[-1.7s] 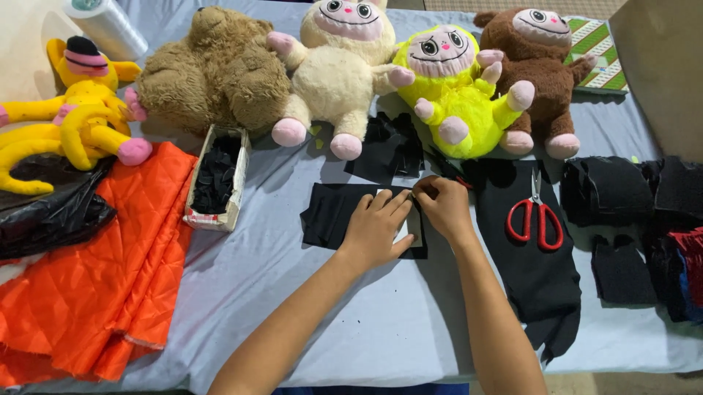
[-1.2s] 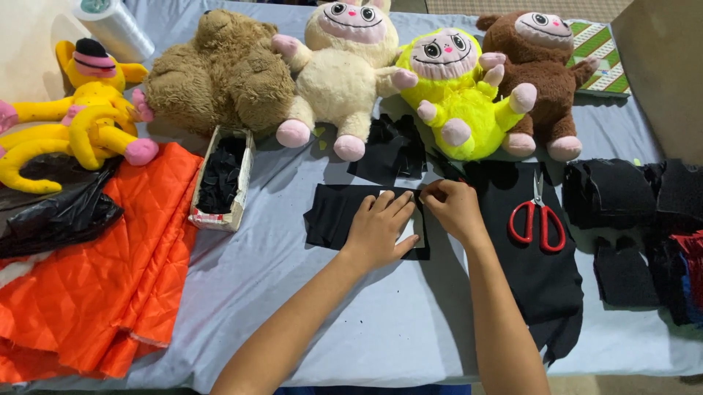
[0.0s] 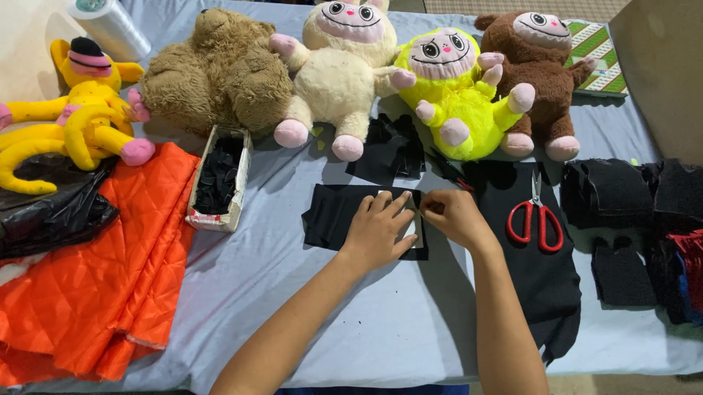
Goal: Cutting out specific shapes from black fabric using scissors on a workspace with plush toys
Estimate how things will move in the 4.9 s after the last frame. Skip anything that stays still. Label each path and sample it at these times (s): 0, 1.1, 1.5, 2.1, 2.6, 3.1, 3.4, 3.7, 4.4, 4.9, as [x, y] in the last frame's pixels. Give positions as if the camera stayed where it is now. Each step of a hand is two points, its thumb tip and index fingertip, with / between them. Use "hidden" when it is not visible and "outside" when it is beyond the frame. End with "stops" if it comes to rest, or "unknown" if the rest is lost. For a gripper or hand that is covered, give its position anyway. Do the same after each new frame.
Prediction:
small yellow-green tailor's chalk: [421, 213] [422, 218] [424, 236] [424, 241] [440, 238] [397, 248] [375, 249] [381, 248] [424, 249] [425, 248]
left hand: [415, 237]/[411, 217] [415, 235]/[410, 219] [416, 235]/[412, 218] [417, 234]/[411, 218] [413, 229]/[411, 217] [374, 227]/[409, 216] [372, 228]/[411, 217] [373, 231]/[412, 218] [371, 227]/[410, 217] [371, 224]/[409, 217]
right hand: [424, 211]/[418, 204] [428, 215]/[423, 209] [427, 233]/[424, 229] [427, 241]/[425, 237] [448, 244]/[439, 236] [408, 252]/[397, 246] [384, 250]/[375, 250] [385, 249]/[378, 247] [431, 251]/[421, 246] [433, 250]/[423, 246]

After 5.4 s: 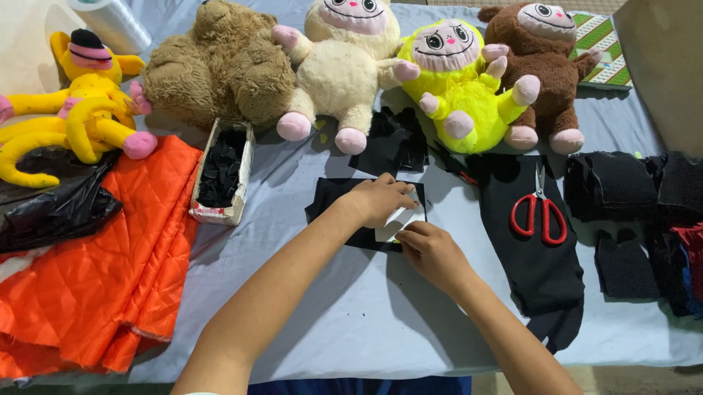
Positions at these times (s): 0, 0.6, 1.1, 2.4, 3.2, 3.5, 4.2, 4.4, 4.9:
small yellow-green tailor's chalk: [395, 240] [374, 239] [418, 208] [432, 196] [399, 192] [395, 190] stops
left hand: [374, 217]/[412, 209] [373, 222]/[410, 209] [377, 219]/[408, 213] [416, 235]/[412, 211] [400, 237]/[397, 234] [400, 236]/[397, 230] stops
right hand: [404, 241]/[395, 237] [380, 244]/[379, 241] [423, 212]/[421, 208] [437, 200]/[434, 192] [406, 191]/[399, 187] [400, 189]/[397, 186] [401, 181]/[394, 177] [396, 184]/[389, 181] [398, 192]/[390, 192]

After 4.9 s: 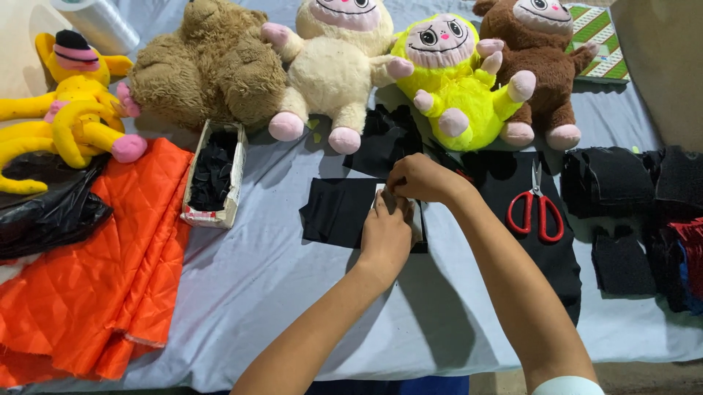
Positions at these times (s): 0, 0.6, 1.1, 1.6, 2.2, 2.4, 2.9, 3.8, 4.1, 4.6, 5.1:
small yellow-green tailor's chalk: [388, 189] [390, 192] hidden hidden hidden [404, 168] [408, 169] [405, 180] hidden hidden hidden
right hand: [394, 192]/[386, 192] [393, 189]/[387, 188] [393, 186]/[389, 184] [394, 179]/[393, 181] [398, 174]/[403, 182] [404, 174]/[410, 181] [407, 174]/[409, 177] [412, 179]/[404, 177] [407, 176]/[399, 174] [411, 182]/[410, 189] [405, 189]/[404, 193]

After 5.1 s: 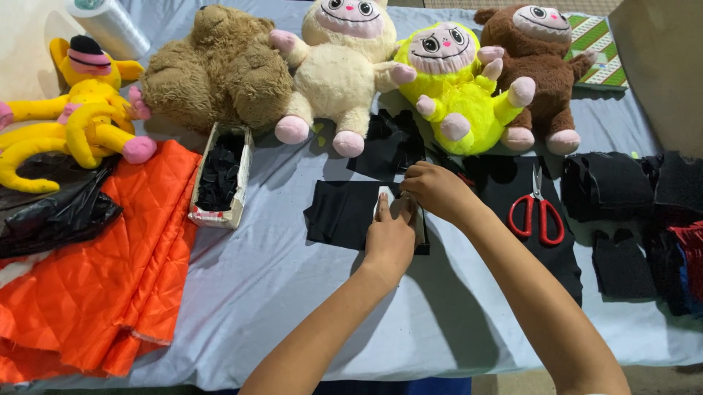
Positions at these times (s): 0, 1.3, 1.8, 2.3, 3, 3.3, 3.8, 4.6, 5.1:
left hand: [401, 241]/[395, 241] [398, 239]/[391, 248] [422, 235]/[416, 214] [417, 235]/[408, 227] [405, 242]/[399, 233] [408, 241]/[397, 240] [406, 237]/[408, 219] [406, 242]/[412, 215] [404, 245]/[403, 231]
right hand: [409, 191]/[407, 195] [385, 185]/[378, 184] [389, 185]/[382, 184] [382, 202]/[374, 205] [377, 199]/[375, 206] [378, 201]/[374, 208] [377, 194]/[375, 199] [382, 183]/[382, 195] [378, 199]/[374, 209]

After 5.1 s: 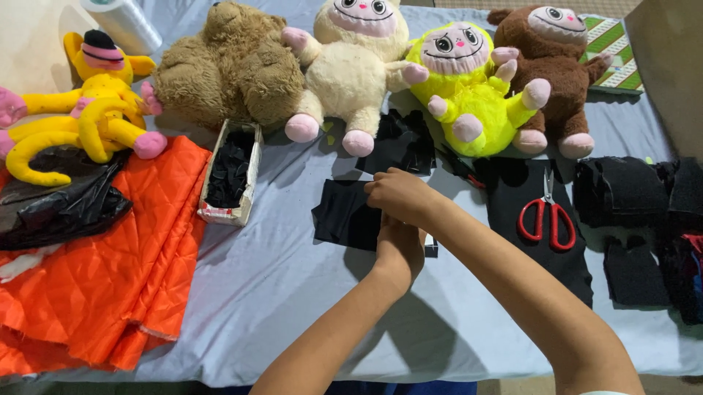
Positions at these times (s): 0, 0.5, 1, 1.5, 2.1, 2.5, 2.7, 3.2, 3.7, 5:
small yellow-green tailor's chalk: hidden [426, 156] [414, 196] [410, 188] [391, 198] [392, 195] [391, 196] [371, 186] [381, 201] [383, 204]
left hand: [410, 247]/[410, 232] [416, 236]/[422, 219] [413, 237]/[408, 226] [412, 236]/[406, 206] [386, 199]/[393, 196] [389, 201]/[395, 196] [387, 201]/[390, 198] [366, 190]/[366, 191] [377, 205]/[372, 205] [380, 202]/[372, 218]
right hand: [385, 200]/[380, 210] [428, 161]/[423, 143] [420, 184]/[424, 179] [417, 183]/[422, 179] [392, 195]/[395, 191] [393, 195]/[396, 190] [401, 193]/[402, 184] [394, 215]/[393, 197] [393, 215]/[389, 194] [394, 217]/[384, 199]

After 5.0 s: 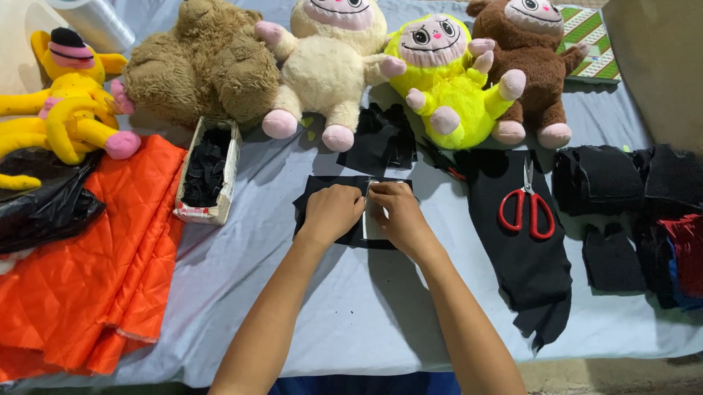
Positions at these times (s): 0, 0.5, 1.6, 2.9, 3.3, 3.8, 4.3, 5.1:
white shirt-shaped pattern template: [390, 212] [390, 212] [390, 212] [399, 213] [385, 220] [369, 206] [348, 193] [288, 169]
small yellow-green tailor's chalk: [364, 200] hidden [329, 191] hidden [384, 194] [362, 210] [345, 194] hidden
left hand: [360, 197]/[353, 214] [358, 208]/[349, 225] [325, 192]/[321, 206] [373, 230]/[363, 206] [374, 226]/[360, 204] [360, 201]/[360, 195] [344, 187]/[337, 178] [296, 167]/[284, 151]
right hand: [374, 212]/[365, 194] [374, 214]/[365, 196] [373, 222]/[373, 194] [387, 200]/[389, 198] [384, 196]/[384, 195] [366, 214]/[367, 205] [366, 201]/[364, 197] [430, 180]/[433, 169]

